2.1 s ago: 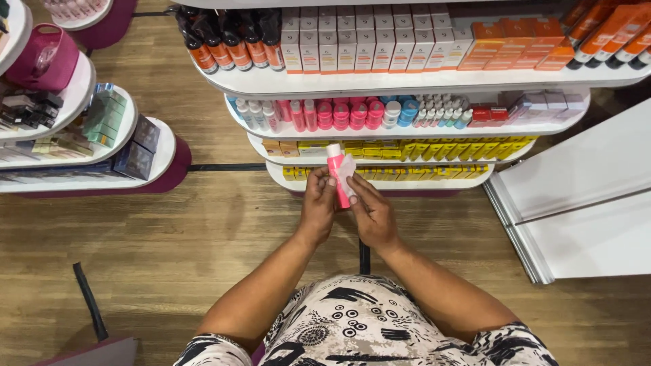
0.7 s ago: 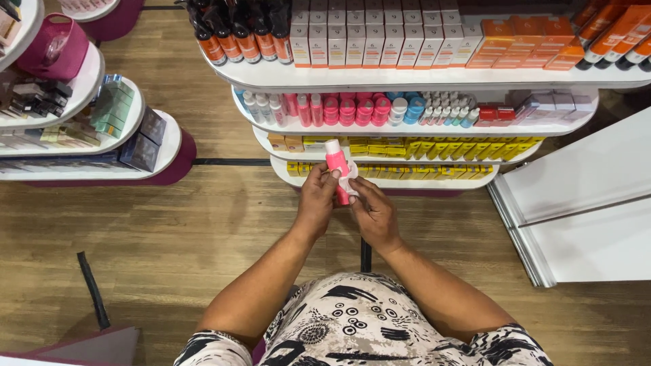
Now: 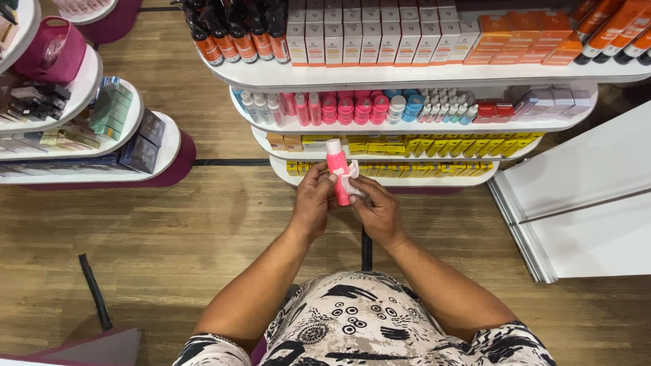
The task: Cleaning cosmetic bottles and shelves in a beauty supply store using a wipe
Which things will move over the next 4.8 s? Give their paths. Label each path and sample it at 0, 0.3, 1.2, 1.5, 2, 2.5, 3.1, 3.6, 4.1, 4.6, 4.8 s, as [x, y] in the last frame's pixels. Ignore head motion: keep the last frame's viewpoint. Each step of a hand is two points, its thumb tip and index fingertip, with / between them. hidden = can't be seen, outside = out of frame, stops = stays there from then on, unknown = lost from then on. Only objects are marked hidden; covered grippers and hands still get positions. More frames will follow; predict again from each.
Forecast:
pink bottle with white cap: [339, 172] [340, 171] [314, 149] [302, 141] [287, 123] [288, 118] [287, 113] stops
pink bottle with white cap: [302, 110] [302, 110] [302, 110] [302, 110] [302, 110] [302, 110] [302, 110] [302, 110] [302, 119] [315, 146] [316, 152]
white wipe: [351, 180] [355, 178] [329, 151] [317, 144] [308, 156] [309, 152] [308, 149] [299, 126] [295, 139] [333, 149] [352, 135]
left hand: [334, 177]/[335, 164] [334, 178]/[336, 164] [318, 162]/[306, 147] [315, 156]/[301, 141] [301, 136]/[288, 127] [298, 132]/[285, 124] [298, 129]/[287, 128] [298, 135]/[294, 131] [297, 142]/[292, 138] [325, 161]/[318, 148] [325, 165]/[316, 154]
right hand: [352, 196]/[351, 180] [354, 194]/[354, 179] [333, 164]/[324, 155] [323, 154]/[315, 148] [308, 154]/[301, 134] [305, 149]/[299, 130] [307, 146]/[299, 131] [302, 122]/[301, 112] [303, 126]/[303, 116] [324, 133]/[321, 115] [361, 116]/[363, 112]

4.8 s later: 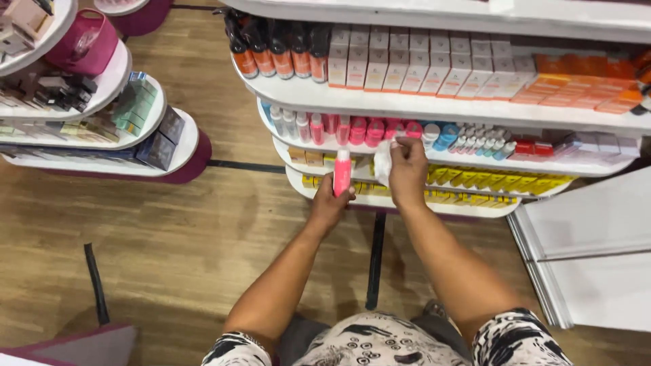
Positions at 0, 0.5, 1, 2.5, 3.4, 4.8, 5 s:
pink bottle with white cap: [342, 174] [340, 174] [351, 179] [353, 188] [340, 168] [328, 131] [330, 129]
white wipe: [384, 163] [352, 198] [362, 197] [361, 206] [352, 201] [342, 177] [340, 170]
left hand: [350, 189]/[341, 175] [341, 190]/[346, 175] [343, 193]/[342, 172] [337, 190]/[340, 173] [349, 181]/[338, 165] [332, 147]/[320, 149] [331, 147]/[322, 148]
right hand: [395, 144]/[398, 140] [359, 211]/[353, 203] [366, 204]/[368, 200] [362, 210]/[366, 212] [353, 192]/[350, 179] [335, 164]/[331, 148] [340, 159]/[338, 152]

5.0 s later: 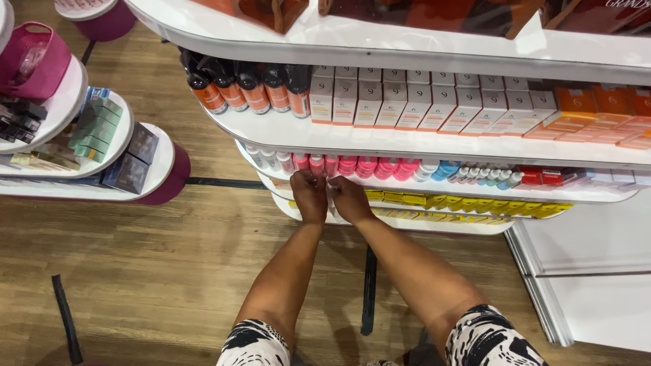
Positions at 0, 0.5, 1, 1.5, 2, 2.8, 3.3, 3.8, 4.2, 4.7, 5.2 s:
pink bottle with white cap: [332, 165] [332, 165] [333, 169] [349, 220] [348, 224] [361, 235] [369, 249] [367, 235] [381, 249] [362, 223] [343, 185]
white wipe: [332, 201] [326, 178] [325, 192] [361, 211] [364, 227] [373, 264] [387, 251] [384, 244] [396, 221] [380, 246] [359, 240]
left hand: [320, 174]/[310, 177] [314, 182]/[310, 178] [315, 191]/[309, 191] [338, 221]/[343, 205] [351, 240]/[345, 216] [356, 248]/[351, 223] [368, 264]/[356, 229] [363, 251]/[355, 219] [381, 262]/[372, 228] [365, 244]/[360, 213] [352, 202]/[335, 186]
right hand: [332, 189]/[328, 180] [329, 167]/[341, 165] [332, 172]/[337, 165] [357, 199]/[359, 177] [367, 245]/[362, 233] [375, 274]/[377, 269] [379, 268]/[381, 266] [384, 254]/[384, 252] [396, 234]/[396, 233] [378, 253]/[379, 250] [359, 227]/[353, 197]

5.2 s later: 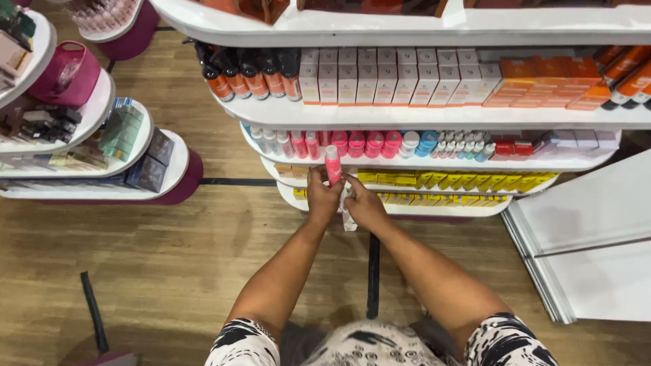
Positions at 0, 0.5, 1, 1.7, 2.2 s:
pink bottle with white cap: [333, 166] [327, 160] [326, 157] [324, 152] [324, 151]
white wipe: [348, 211] [343, 201] [342, 199] stops
left hand: [342, 181]/[327, 168] [332, 172]/[319, 166] [332, 168]/[319, 164] [328, 164]/[320, 163] [327, 163]/[321, 161]
right hand: [348, 200]/[341, 175] [341, 190]/[333, 169] [338, 186]/[331, 164] [335, 179]/[327, 159] [342, 181]/[337, 163]

